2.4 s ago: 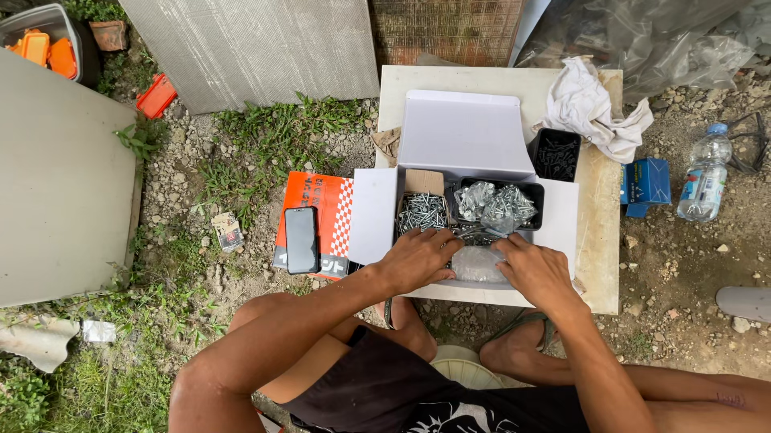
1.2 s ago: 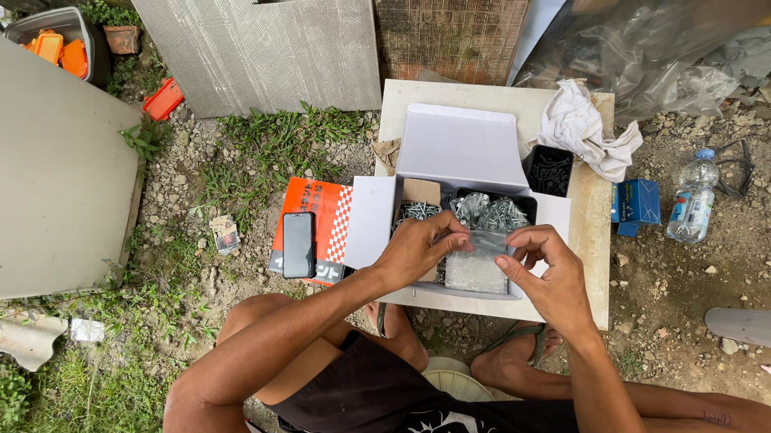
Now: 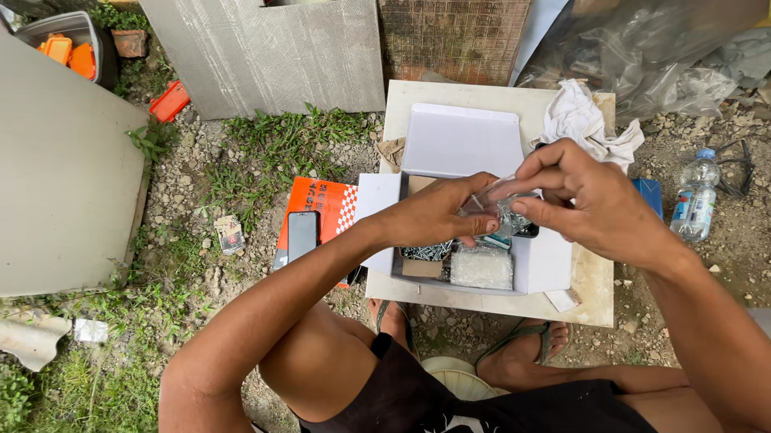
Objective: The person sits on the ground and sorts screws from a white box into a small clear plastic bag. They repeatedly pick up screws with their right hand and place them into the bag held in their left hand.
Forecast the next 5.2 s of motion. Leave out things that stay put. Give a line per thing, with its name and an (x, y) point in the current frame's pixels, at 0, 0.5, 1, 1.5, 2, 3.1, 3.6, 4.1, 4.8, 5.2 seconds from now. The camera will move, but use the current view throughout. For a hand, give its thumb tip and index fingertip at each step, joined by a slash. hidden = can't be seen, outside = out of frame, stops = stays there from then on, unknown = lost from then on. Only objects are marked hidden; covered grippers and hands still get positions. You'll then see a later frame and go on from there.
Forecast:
small clear plastic bag: (496, 201) (468, 192) (485, 211) (493, 210) (452, 170) (461, 186) (462, 190) (458, 171) (500, 211) (495, 213)
pair of silver screws: hidden hidden hidden hidden hidden hidden hidden (478, 240) (535, 200) (514, 211)
left hand: (500, 226)/(502, 211) (473, 212)/(471, 201) (474, 227)/(470, 220) (466, 225)/(471, 217) (459, 197)/(461, 180) (469, 212)/(473, 194) (470, 218)/(476, 199) (468, 199)/(471, 179) (493, 237)/(502, 217) (497, 242)/(509, 226)
right hand: (517, 204)/(526, 180) (486, 198)/(482, 190) (487, 235)/(470, 215) (551, 221)/(535, 210) (431, 250)/(419, 242) (421, 256)/(422, 257) (422, 253)/(422, 255) (495, 250)/(484, 243) (552, 197)/(555, 178) (539, 199)/(538, 188)

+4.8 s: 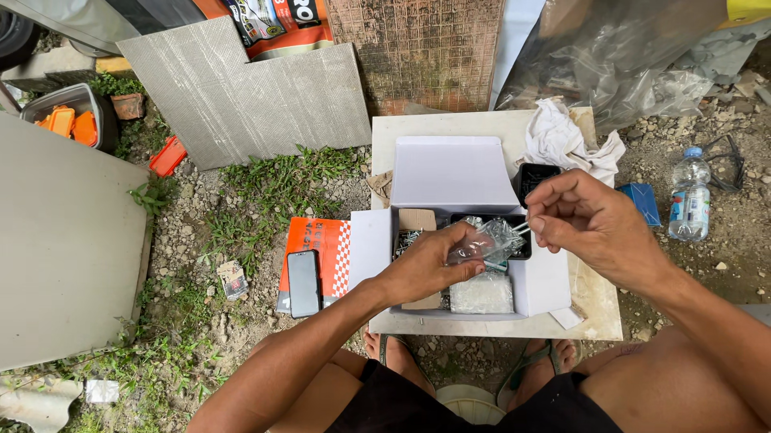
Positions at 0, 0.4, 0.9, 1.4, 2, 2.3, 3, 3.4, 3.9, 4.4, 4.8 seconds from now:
small clear plastic bag: (485, 241) (480, 245) (471, 239) (474, 240) (478, 262) (498, 240) (502, 242) (497, 244) (492, 209) (490, 218) (468, 203)
pair of silver screws: (517, 229) (498, 241) (459, 264) (458, 245) (472, 277) (484, 254) (492, 261) (480, 259) (477, 228) (472, 230) (449, 217)
left hand: (482, 268)/(489, 246) (485, 274)/(496, 256) (467, 244)/(490, 256) (470, 257)/(497, 249) (471, 250)/(501, 262) (465, 256)/(491, 220) (481, 258)/(506, 245) (472, 247)/(500, 239) (455, 226)/(480, 220) (452, 224)/(479, 220) (429, 209)/(455, 207)
right hand: (533, 225)/(533, 206) (520, 228)/(518, 217) (516, 246)/(501, 228) (511, 249)/(496, 223) (518, 253)/(509, 242) (537, 226)/(535, 215) (544, 238)/(537, 228) (527, 270)/(519, 247) (538, 246)/(526, 222) (514, 251)/(492, 224) (522, 225)/(510, 202)

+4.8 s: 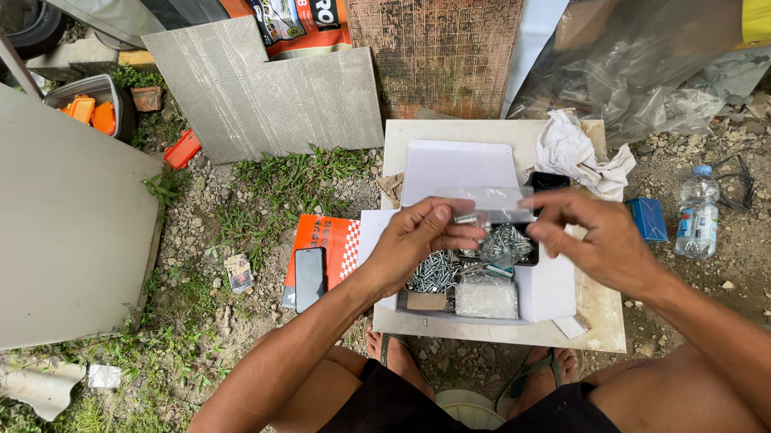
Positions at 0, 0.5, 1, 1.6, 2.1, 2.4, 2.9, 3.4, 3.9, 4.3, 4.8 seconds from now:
small clear plastic bag: (484, 206) (461, 175) (480, 198) (485, 204) (486, 209) (488, 212) (488, 211) (486, 216) (464, 237) (452, 232) (466, 234)
pair of silver screws: (465, 219) (445, 193) (461, 211) (467, 218) (468, 221) (468, 223) (466, 222) (463, 227) (442, 241) (433, 233) (444, 237)
left hand: (446, 210)/(471, 209) (424, 185)/(449, 174) (442, 197)/(460, 196) (450, 204)/(468, 201) (453, 208)/(468, 205) (452, 211)/(467, 207) (452, 209)/(465, 205) (450, 216)/(461, 210) (439, 227)/(449, 225) (427, 219)/(438, 216) (440, 223)/(449, 223)
right hand: (536, 230)/(524, 207) (430, 277)/(428, 277) (436, 284)/(432, 287) (437, 287)/(432, 287) (436, 286)/(433, 285) (432, 285)/(430, 284) (426, 283)/(429, 286) (445, 296)/(439, 292) (445, 299)/(434, 299) (453, 292)/(438, 289) (440, 293)/(428, 291)

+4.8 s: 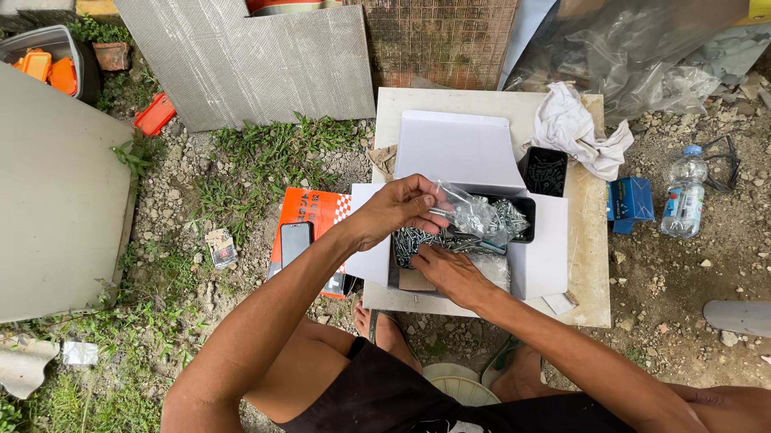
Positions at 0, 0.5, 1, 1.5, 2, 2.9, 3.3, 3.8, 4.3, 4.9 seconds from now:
small clear plastic bag: (463, 209) (466, 208) (464, 190) (461, 185) (448, 172) (479, 187) (477, 190) (452, 157) (457, 165) (464, 175)
pair of silver screws: (440, 212) (443, 211) (444, 195) (442, 191) (430, 183) (462, 201) (458, 200) hidden hidden hidden
silver screw: hidden hidden hidden hidden (484, 210) (473, 195) hidden hidden hidden hidden
left hand: (435, 197)/(444, 197) (438, 200)/(446, 196) (435, 183)/(444, 180) (433, 179)/(440, 179) (419, 169)/(427, 170) (452, 194)/(463, 189) (449, 195)/(465, 193) (421, 174)/(435, 167) (427, 179)/(444, 170) (432, 186)/(449, 177)
right hand: (431, 270)/(419, 268) (423, 267)/(423, 267) (418, 264)/(424, 264) (416, 264)/(416, 264) (501, 213)/(491, 205) (499, 214)/(504, 136) (499, 207)/(488, 150) (524, 191)/(515, 176) (432, 257)/(414, 251) (421, 258)/(416, 258)

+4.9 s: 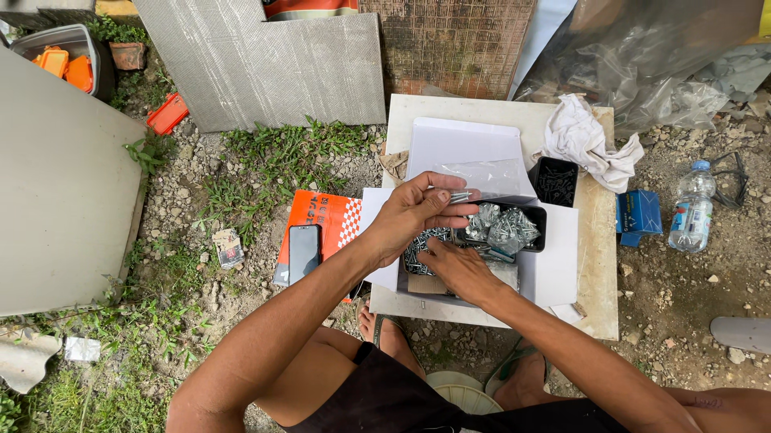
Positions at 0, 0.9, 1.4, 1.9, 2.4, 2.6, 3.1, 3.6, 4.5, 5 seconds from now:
small clear plastic bag: (479, 183) (478, 178) (489, 192) (492, 189) (486, 189) (483, 185) (486, 191) (474, 176) (503, 195) (501, 189)
silver screw: hidden (499, 218) (491, 202) hidden hidden hidden hidden hidden hidden hidden
left hand: (448, 192)/(464, 184) (443, 186)/(457, 182) (461, 200)/(478, 196) (459, 194)/(480, 189) (451, 190)/(474, 186) (447, 185)/(468, 183) (451, 190)/(471, 189) (439, 176)/(460, 175) (462, 195)/(480, 182) (460, 195)/(481, 185)
right hand: (431, 264)/(426, 264) (510, 226)/(505, 215) (528, 184)/(509, 182) (495, 218)/(486, 194) (494, 217)/(484, 195) (503, 211)/(496, 188) (486, 219)/(478, 196) (506, 208)/(506, 182) (493, 228)/(493, 205) (498, 219)/(497, 192)

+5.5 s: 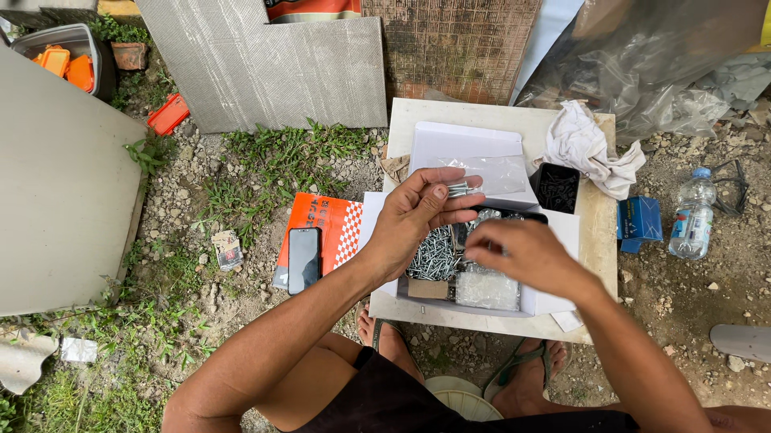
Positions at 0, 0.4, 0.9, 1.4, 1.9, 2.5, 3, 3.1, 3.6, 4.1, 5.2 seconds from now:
small clear plastic bag: (484, 177) (487, 186) (504, 194) (507, 202) (507, 201) (492, 191) (509, 210) (506, 210) (499, 203) stops
silver screw: hidden hidden hidden hidden hidden (526, 218) (541, 213) (533, 212) (497, 212) hidden hidden
left hand: (444, 185)/(462, 173) (452, 194)/(465, 178) (462, 202)/(484, 191) (464, 205)/(489, 194) (464, 208)/(489, 195) (450, 199)/(475, 188) (469, 216)/(493, 206) (469, 218)/(492, 211) (460, 209)/(482, 200) (462, 208)/(485, 198) (469, 214)/(480, 200)
right hand: (471, 255)/(469, 248) (433, 272)/(421, 267) (437, 267)/(435, 265) (438, 265)/(434, 264) (426, 269)/(442, 274) (540, 228)/(540, 219) (551, 222)/(554, 210) (539, 216)/(542, 211) (545, 226)/(509, 212) (504, 225)/(498, 216) (498, 217)/(495, 207)

